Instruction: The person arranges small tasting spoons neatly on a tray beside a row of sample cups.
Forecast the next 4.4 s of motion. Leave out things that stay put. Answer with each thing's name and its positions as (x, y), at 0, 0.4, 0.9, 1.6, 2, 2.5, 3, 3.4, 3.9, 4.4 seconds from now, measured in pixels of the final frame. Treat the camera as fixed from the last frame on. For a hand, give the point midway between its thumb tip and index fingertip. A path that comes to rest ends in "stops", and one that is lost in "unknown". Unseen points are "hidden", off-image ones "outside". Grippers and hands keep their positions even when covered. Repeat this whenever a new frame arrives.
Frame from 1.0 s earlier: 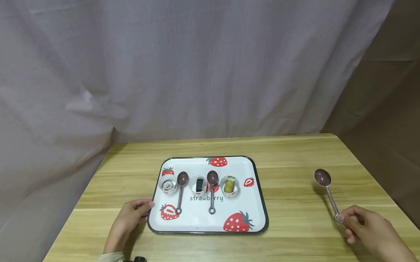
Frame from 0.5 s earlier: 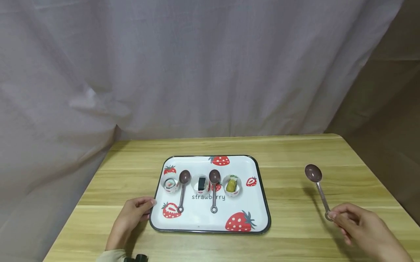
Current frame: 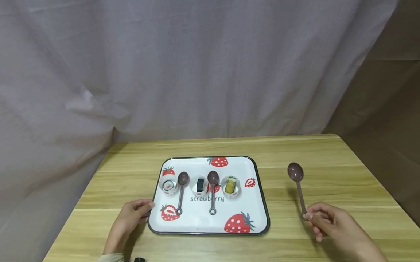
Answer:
brown plastic spoon: (299, 186) (286, 186) (272, 183) (257, 183) (248, 186) (245, 188) stops
right hand: (312, 215) (294, 213) (280, 210) (270, 207) (263, 208) (260, 207) stops

